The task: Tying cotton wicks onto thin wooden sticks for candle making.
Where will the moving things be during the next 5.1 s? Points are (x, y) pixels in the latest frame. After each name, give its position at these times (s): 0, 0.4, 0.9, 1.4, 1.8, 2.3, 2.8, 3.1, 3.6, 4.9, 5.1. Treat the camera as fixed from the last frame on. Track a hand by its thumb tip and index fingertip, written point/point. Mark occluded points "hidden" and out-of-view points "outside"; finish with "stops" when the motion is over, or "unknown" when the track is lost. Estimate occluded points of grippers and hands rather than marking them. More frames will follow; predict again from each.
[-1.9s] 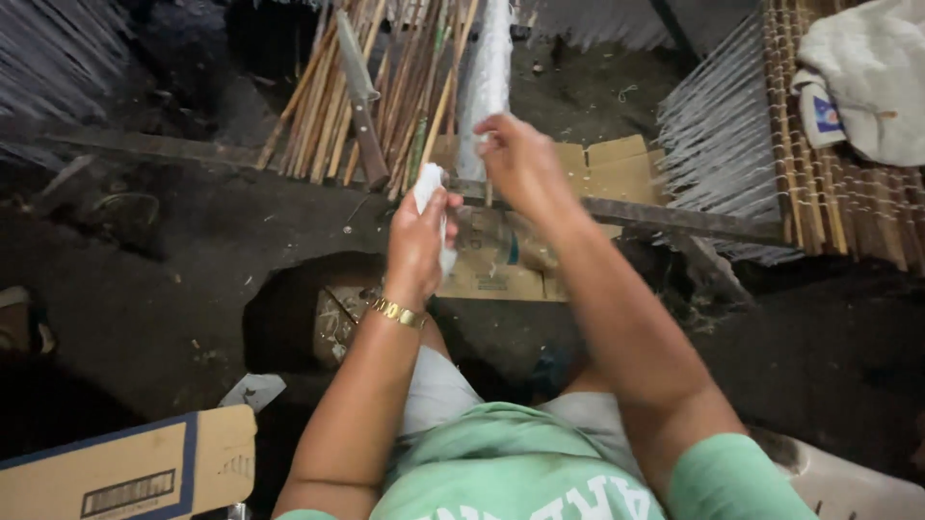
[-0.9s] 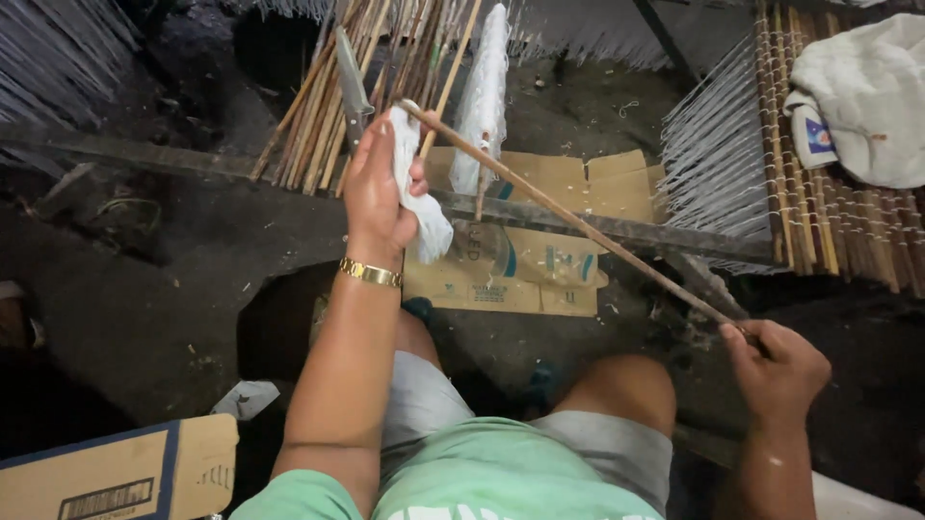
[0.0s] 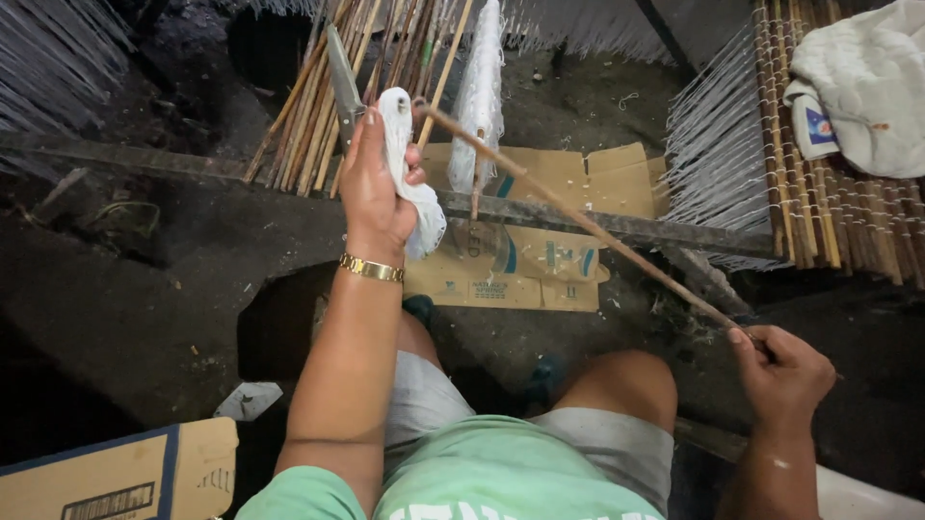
bundle of white cotton wicks: (409, 173) (481, 193) (534, 236) (528, 213) (536, 220) (532, 223) (531, 235) (538, 234) (547, 232) (563, 244) (557, 256)
thin wooden stick: (585, 224) (537, 196) (562, 201) (561, 197) (570, 204) (554, 228) (664, 260) (695, 338) (715, 347) (579, 204) (576, 205)
left hand: (374, 115)/(385, 99) (483, 127)/(466, 117) (564, 211)/(542, 201) (558, 210)/(536, 201) (567, 224)/(547, 213) (563, 221)/(549, 210) (521, 178)/(537, 180) (527, 178)/(551, 178) (538, 186)/(559, 184) (561, 216)/(562, 205) (571, 214)/(572, 197)
right hand: (736, 328)/(743, 347) (643, 325)/(634, 328) (571, 167)/(575, 128) (588, 170)/(581, 154) (604, 173)/(594, 163) (636, 165)/(621, 134) (647, 234)/(638, 220) (599, 242)/(597, 212) (609, 237)/(603, 206) (600, 241)/(594, 200) (593, 244)/(610, 195)

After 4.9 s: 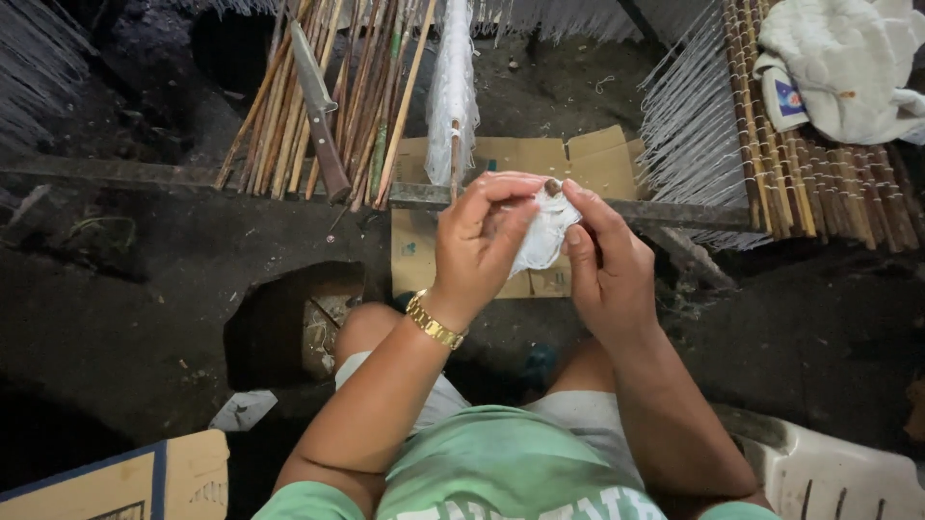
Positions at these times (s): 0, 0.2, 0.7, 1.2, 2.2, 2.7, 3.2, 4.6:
bundle of white cotton wicks: (542, 231) (537, 244) (310, 163) (435, 191) (354, 310) (353, 322) (435, 323) (434, 312)
thin wooden stick: (554, 189) (551, 190) (444, 163) (430, 148) (304, 376) (317, 378) (419, 300) (427, 310)
knife with wooden handle: (319, 111) (319, 111) (319, 111) (319, 111) (319, 111) (329, 77) (507, 211) (589, 165)
left hand: (538, 203)/(538, 192) (548, 200)/(548, 183) (210, 114)/(224, 98) (404, 148)/(412, 130) (363, 230)/(389, 214) (382, 234)/(408, 219) (467, 219)/(485, 221) (490, 234)/(495, 207)
right hand: (578, 226)/(570, 184) (572, 228)/(586, 179) (668, 226)/(677, 219) (689, 184)/(704, 165) (308, 115)/(318, 90) (333, 108)/(321, 40) (564, 254)/(544, 220) (629, 209)/(615, 179)

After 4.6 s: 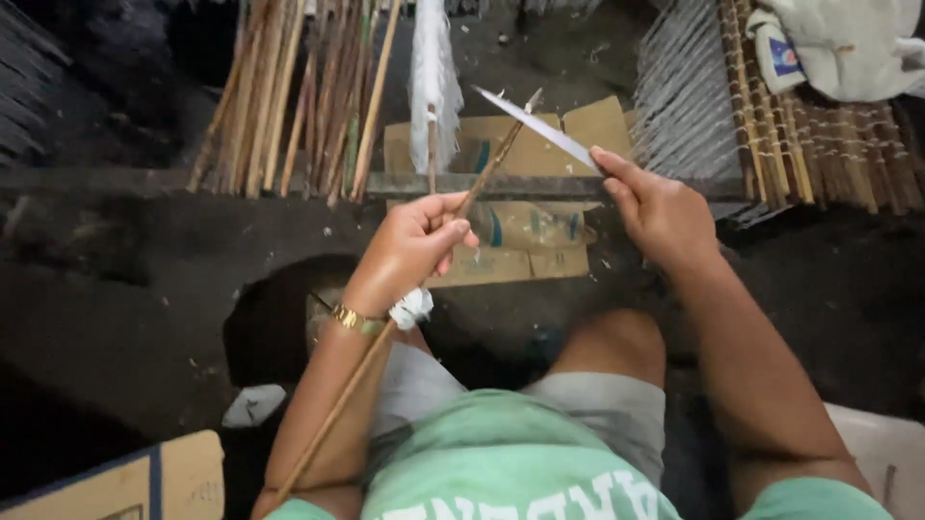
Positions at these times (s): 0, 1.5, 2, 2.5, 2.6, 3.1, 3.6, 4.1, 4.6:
bundle of white cotton wicks: (412, 308) (396, 326) (395, 326) (415, 323) (419, 310) (392, 306) (415, 299) (441, 271) (431, 147)
thin wooden stick: (405, 306) (405, 298) (408, 302) (432, 295) (423, 287) (390, 293) (396, 283) (419, 264) (501, 160)
knife with wooden handle: (567, 143) (626, 105) (626, 104) (625, 106) (625, 110) (735, 118) (810, 123) (811, 125) (828, 177)
left hand: (463, 224)/(468, 195) (462, 244)/(459, 211) (461, 234)/(468, 223) (485, 242)/(472, 242) (477, 235)/(451, 238) (457, 221)/(438, 226) (451, 192)/(479, 197) (480, 150)/(511, 156) outside
right hand: (611, 186)/(595, 155) (658, 152)/(650, 125) (663, 158)/(650, 125) (658, 149)/(646, 118) (667, 166)/(656, 132) (750, 130)/(744, 96) (830, 158)/(831, 134) (833, 130)/(843, 102) (634, 280)/(593, 225)

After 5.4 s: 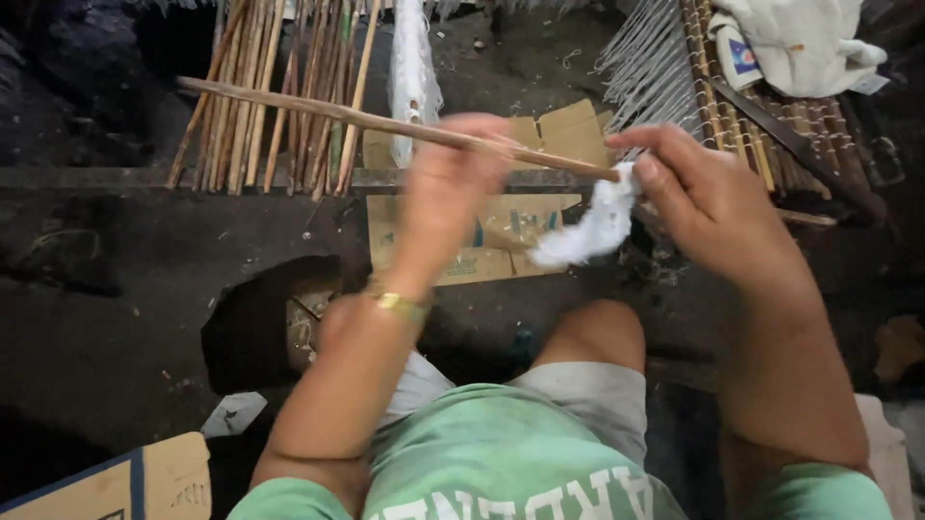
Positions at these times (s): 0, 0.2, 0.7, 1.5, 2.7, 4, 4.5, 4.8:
bundle of white cotton wicks: (596, 227) (566, 189) (531, 231) (539, 221) (543, 225) (532, 211) (543, 210) (540, 211)
thin wooden stick: (506, 150) (487, 143) (449, 140) (437, 133) (437, 111) (411, 116) (422, 105) (404, 113)
left hand: (503, 149)/(506, 132) (558, 191)/(557, 183) (530, 187)/(541, 176) (535, 192)/(544, 180) (485, 145)/(488, 122) (542, 170)/(542, 163) (532, 179)/(533, 159) (545, 190)/(542, 175)
right hand: (644, 164)/(613, 146) (611, 148)/(589, 156) (554, 161)/(564, 162) (532, 173)/(556, 157) (555, 165)/(566, 150) (569, 159)/(564, 138) (582, 151)/(568, 141) (545, 171)/(550, 152)

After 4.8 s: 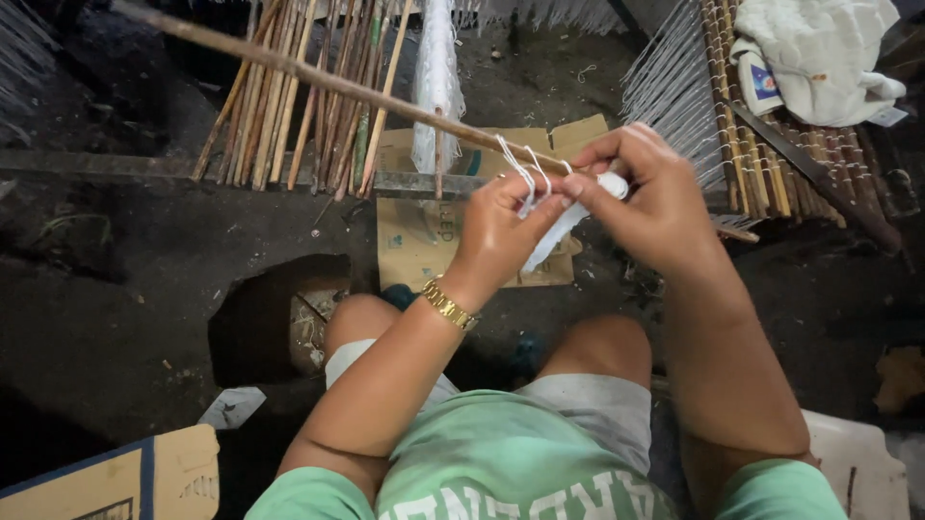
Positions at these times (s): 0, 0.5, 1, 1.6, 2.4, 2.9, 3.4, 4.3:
bundle of white cotton wicks: (564, 224) (571, 222) (571, 224) (584, 218) (627, 210) (664, 179) (714, 138) (573, 183)
thin wooden stick: (437, 121) (480, 123) (460, 106) (558, 141) (574, 111) (634, 54) outside (497, 78)
left hand: (568, 203)/(566, 188) (513, 167)/(515, 168) (489, 138)/(500, 168) (367, 110)/(382, 106) (381, 115)/(393, 122) (383, 157)/(411, 179) outside (572, 147)/(577, 138)
right hand: (572, 185)/(578, 167) (618, 161)/(594, 147) (602, 160)/(590, 139) (639, 173)/(633, 166) (685, 147)/(696, 135) unknown

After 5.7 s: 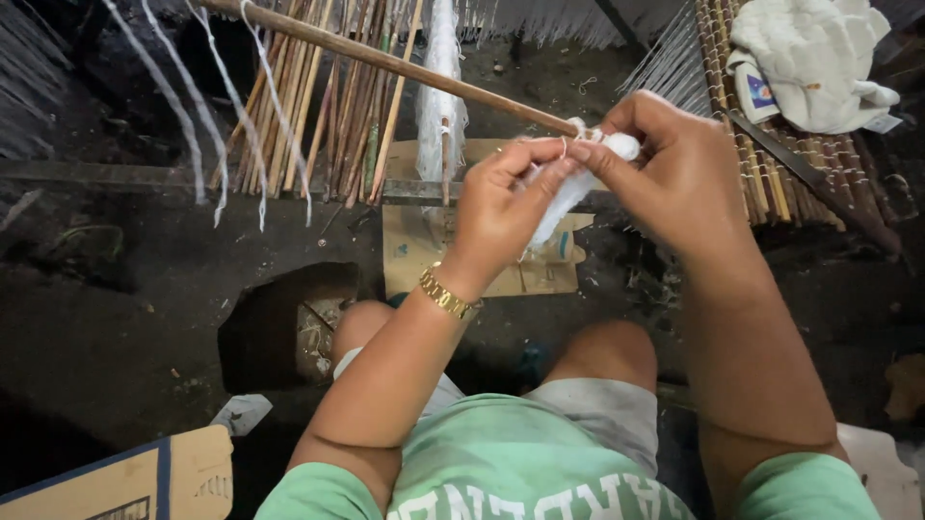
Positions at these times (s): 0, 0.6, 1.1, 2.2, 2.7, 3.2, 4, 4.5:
bundle of white cotton wicks: (571, 191) (561, 196) (568, 203) (558, 198) (618, 176) (670, 124) (553, 200) (552, 201)
thin wooden stick: (484, 98) (486, 104) (501, 102) (523, 97) (571, 55) outside (485, 83) (472, 91)
left hand: (566, 167)/(567, 150) (524, 135)/(542, 143) (576, 166)/(579, 166) (361, 85)/(375, 79) (376, 100)/(411, 111) (506, 156)/(524, 151) (556, 162)/(572, 143) (473, 115)/(501, 122)
right hand: (571, 147)/(608, 153) (602, 134)/(598, 144) (604, 138)/(605, 139) (621, 135)/(625, 132) (682, 89)/(690, 84) outside (610, 122)/(602, 119) (603, 127)/(591, 129)

